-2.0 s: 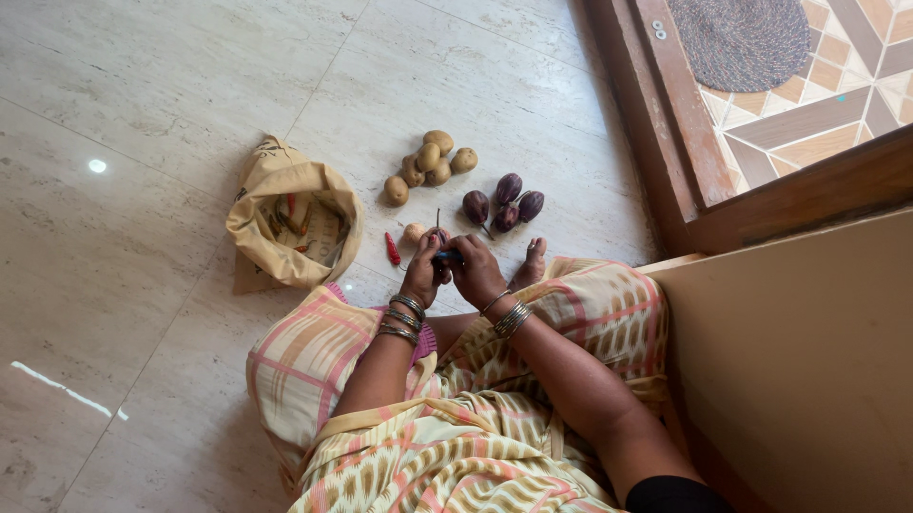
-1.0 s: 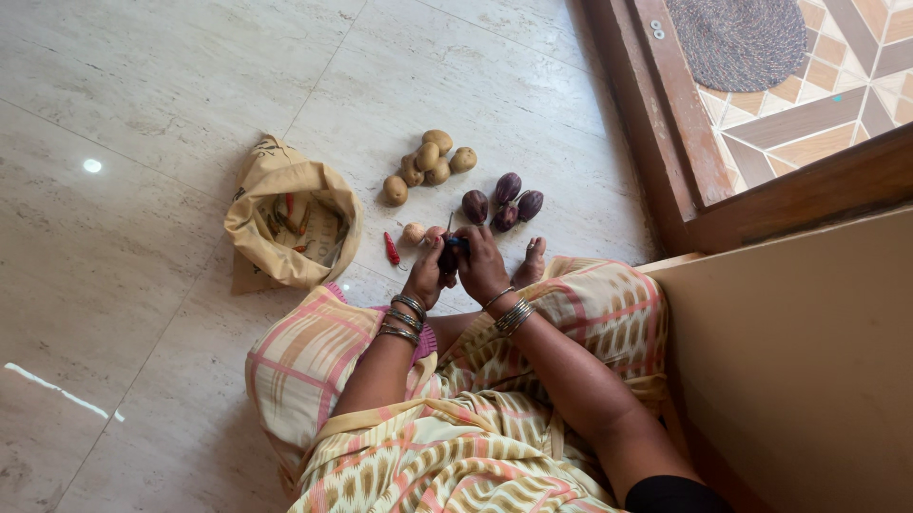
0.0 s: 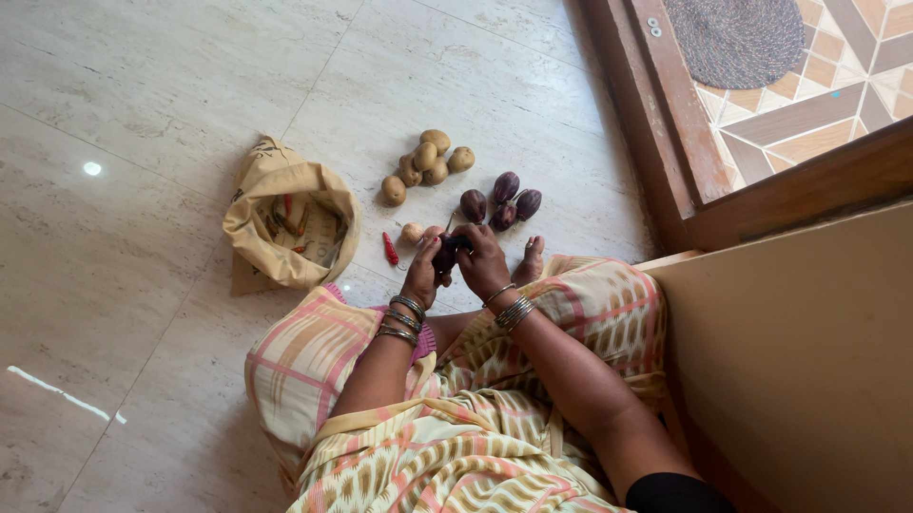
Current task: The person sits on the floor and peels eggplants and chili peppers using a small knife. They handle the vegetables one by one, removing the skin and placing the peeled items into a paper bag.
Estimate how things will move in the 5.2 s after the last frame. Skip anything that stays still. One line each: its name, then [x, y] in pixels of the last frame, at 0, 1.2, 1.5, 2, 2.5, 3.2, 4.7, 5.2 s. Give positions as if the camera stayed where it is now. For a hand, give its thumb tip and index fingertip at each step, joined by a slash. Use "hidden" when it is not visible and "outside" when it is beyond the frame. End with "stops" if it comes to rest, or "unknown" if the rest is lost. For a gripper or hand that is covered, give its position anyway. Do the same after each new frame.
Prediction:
purple eggplant with long stem: [445, 254] [436, 242] [429, 239] [441, 251] [428, 238] [428, 239] [444, 250] [428, 240]
small blue-handled knife: [456, 244] [453, 245] [442, 258] [454, 241] [445, 249] [445, 257] [457, 236] [439, 262]
left hand: [434, 239]/[444, 231] [424, 231]/[441, 227] [415, 228]/[430, 226] [438, 235]/[443, 230] [415, 225]/[434, 228] [415, 230]/[434, 228] [434, 238]/[446, 234] [417, 230]/[431, 230]
right hand: [462, 248]/[456, 233] [454, 250]/[448, 235] [442, 263]/[436, 252] [457, 245]/[452, 230] [447, 254]/[443, 240] [444, 259]/[439, 248] [462, 241]/[461, 226] [440, 265]/[433, 253]

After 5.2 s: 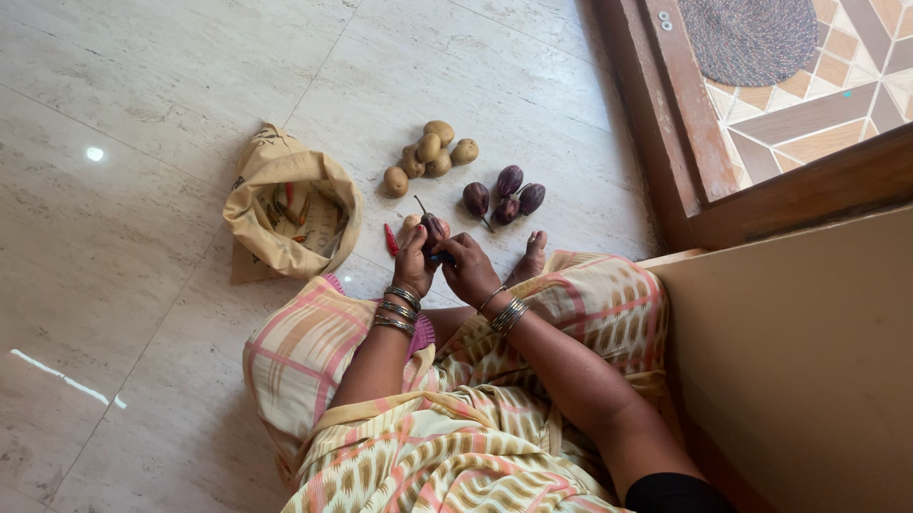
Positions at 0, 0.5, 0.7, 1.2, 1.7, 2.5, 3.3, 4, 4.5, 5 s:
purple eggplant with long stem: [432, 235] [452, 241] [444, 237] [432, 233] [438, 239] [443, 247] [446, 247] [427, 239] [438, 240] [438, 245]
small blue-handled knife: [442, 258] [466, 227] [461, 234] [452, 242] [454, 242] [458, 237] [459, 232] [449, 245] stops
left hand: [421, 225]/[435, 225] [448, 234]/[449, 225] [442, 231]/[443, 221] [431, 226]/[434, 221] [422, 222]/[444, 219] [439, 229]/[444, 220] [436, 232]/[443, 222] [414, 223]/[433, 219] [427, 222]/[442, 220] [428, 225]/[438, 222]
right hand: [444, 261]/[437, 249] [469, 233]/[470, 218] [462, 239]/[460, 225] [454, 247]/[451, 235] [457, 249]/[452, 234] [461, 244]/[456, 230] [462, 238]/[459, 225] [450, 251]/[447, 237] stops

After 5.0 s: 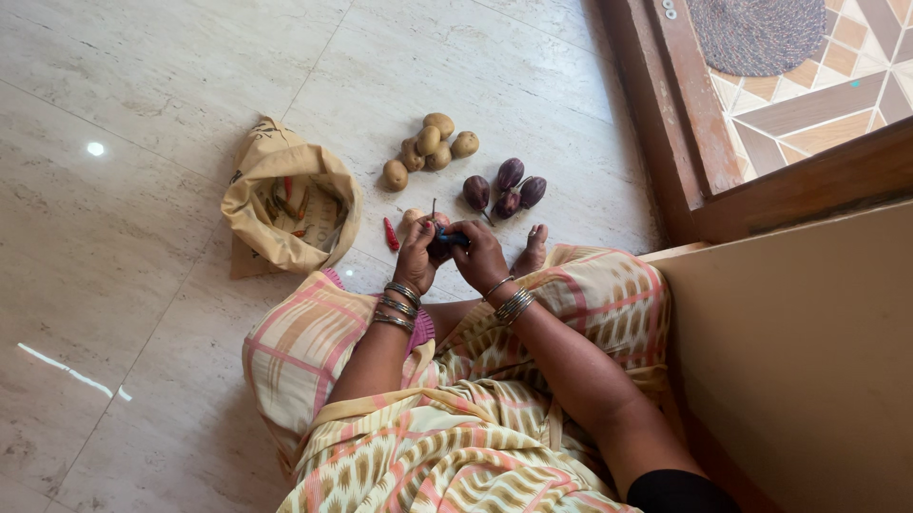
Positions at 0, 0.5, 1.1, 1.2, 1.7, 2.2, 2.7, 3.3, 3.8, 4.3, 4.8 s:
purple eggplant with long stem: [438, 241] [434, 236] [453, 241] [453, 240] [433, 225] [455, 235] [432, 225] [450, 234] [438, 223] [454, 232] [437, 221]
small blue-handled knife: [451, 238] [446, 246] [463, 227] [463, 226] [450, 242] [468, 227] [450, 243] [462, 231] [454, 238] [463, 229] [458, 235]
left hand: [427, 221]/[437, 218] [426, 221]/[437, 215] [443, 234]/[455, 216] [446, 235]/[455, 215] [427, 220]/[428, 205] [454, 233]/[454, 216] [428, 221]/[427, 207] [453, 233]/[450, 213] [434, 228]/[433, 206] [457, 243]/[454, 211] [443, 229]/[433, 208]
right hand: [454, 245]/[449, 230] [448, 251]/[442, 237] [468, 232]/[462, 218] [469, 231]/[463, 216] [453, 245]/[447, 233] [470, 232]/[466, 219] [452, 246]/[446, 235] [463, 236]/[459, 223] [455, 244]/[452, 229] [467, 234]/[463, 221] [459, 239]/[453, 227]

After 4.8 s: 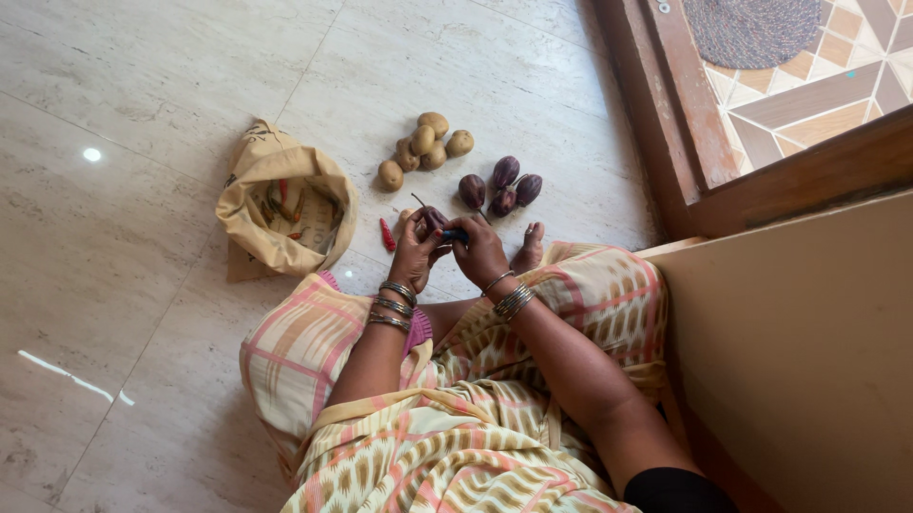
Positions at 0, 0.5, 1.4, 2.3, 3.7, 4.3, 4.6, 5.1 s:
purple eggplant with long stem: [434, 221] [448, 231] [480, 182] [494, 189] stops
small blue-handled knife: [454, 235] [457, 229] [441, 271] [438, 273] [441, 263] stops
tan printed bag: [285, 202] [285, 202] [285, 202] [285, 202] [275, 154] [308, 157] [291, 155] [276, 144]
left hand: [440, 229]/[430, 208] [455, 237]/[445, 214] [489, 196]/[477, 169] [481, 189]/[469, 169] [212, 177]/[205, 170] [236, 155]/[230, 146] [217, 151]/[218, 143] [179, 136]/[187, 133]
right hand: [455, 239]/[449, 227] [461, 234]/[455, 220] [445, 277]/[445, 275] [445, 276]/[443, 273] [449, 268]/[439, 265] stops

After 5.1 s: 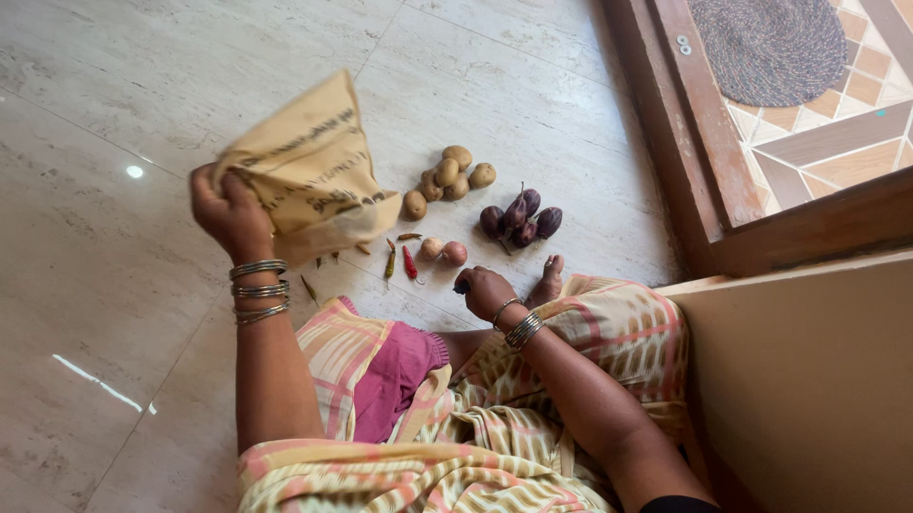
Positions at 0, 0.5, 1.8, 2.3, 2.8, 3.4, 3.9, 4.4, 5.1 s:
small blue-handled knife: [462, 285] [462, 284] [413, 244] hidden hidden [455, 249] [418, 325] stops
tan printed bag: [310, 174] [275, 200] [312, 175] [363, 273] [264, 204] [244, 164] [287, 181] [275, 191] [268, 199]
left hand: [221, 168]/[228, 165] [188, 202]/[165, 204] [361, 233]/[347, 205] [454, 366]/[463, 351] [323, 262]/[339, 247] [233, 163]/[229, 135] [273, 194]/[243, 166] [308, 253]/[309, 231] [396, 281]/[377, 262]
right hand: [471, 290]/[459, 287] [469, 289]/[460, 286] [412, 252]/[411, 234] [378, 224]/[372, 221] [405, 224]/[391, 231] [446, 254]/[443, 248] [422, 331]/[409, 326] [427, 331]/[412, 327] [423, 329]/[414, 319]

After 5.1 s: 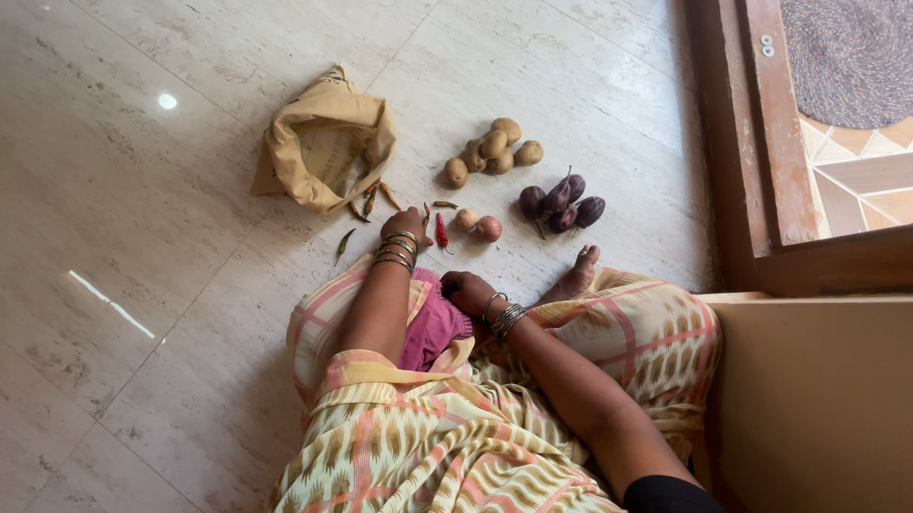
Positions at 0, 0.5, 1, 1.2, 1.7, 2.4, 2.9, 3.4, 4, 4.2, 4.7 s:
small blue-handled knife: [448, 288] [447, 289] [447, 287] [446, 290] [445, 290] [444, 291] [449, 292] [446, 288] [446, 286] [446, 290] [470, 256]
long yellow-green chili: [425, 219] [399, 202] [404, 213] [404, 213] [404, 213] [404, 213] hidden hidden hidden hidden hidden
small brownish chili: [445, 205] [445, 205] [445, 205] [445, 205] [445, 205] [445, 205] [438, 206] hidden hidden hidden [423, 209]
red chili: hidden hidden hidden [375, 268] [380, 213] [380, 213] [380, 213] hidden hidden hidden hidden
left hand: [429, 243]/[412, 221] [390, 210]/[379, 200] [384, 258]/[371, 263] [395, 246]/[383, 254] [348, 249]/[338, 248] [371, 196]/[361, 195] [422, 205]/[424, 203] [399, 217]/[399, 221] [375, 214]/[358, 212] [372, 215]/[359, 216] [391, 194]/[387, 198]
right hand: [450, 294]/[442, 283] [452, 296]/[440, 288] [451, 297]/[439, 292] [449, 299]/[439, 292] [450, 299]/[439, 294] [448, 299]/[437, 292] [449, 299]/[441, 284] [448, 297]/[438, 286] [448, 296]/[439, 287] [448, 297]/[438, 288] [470, 266]/[463, 259]

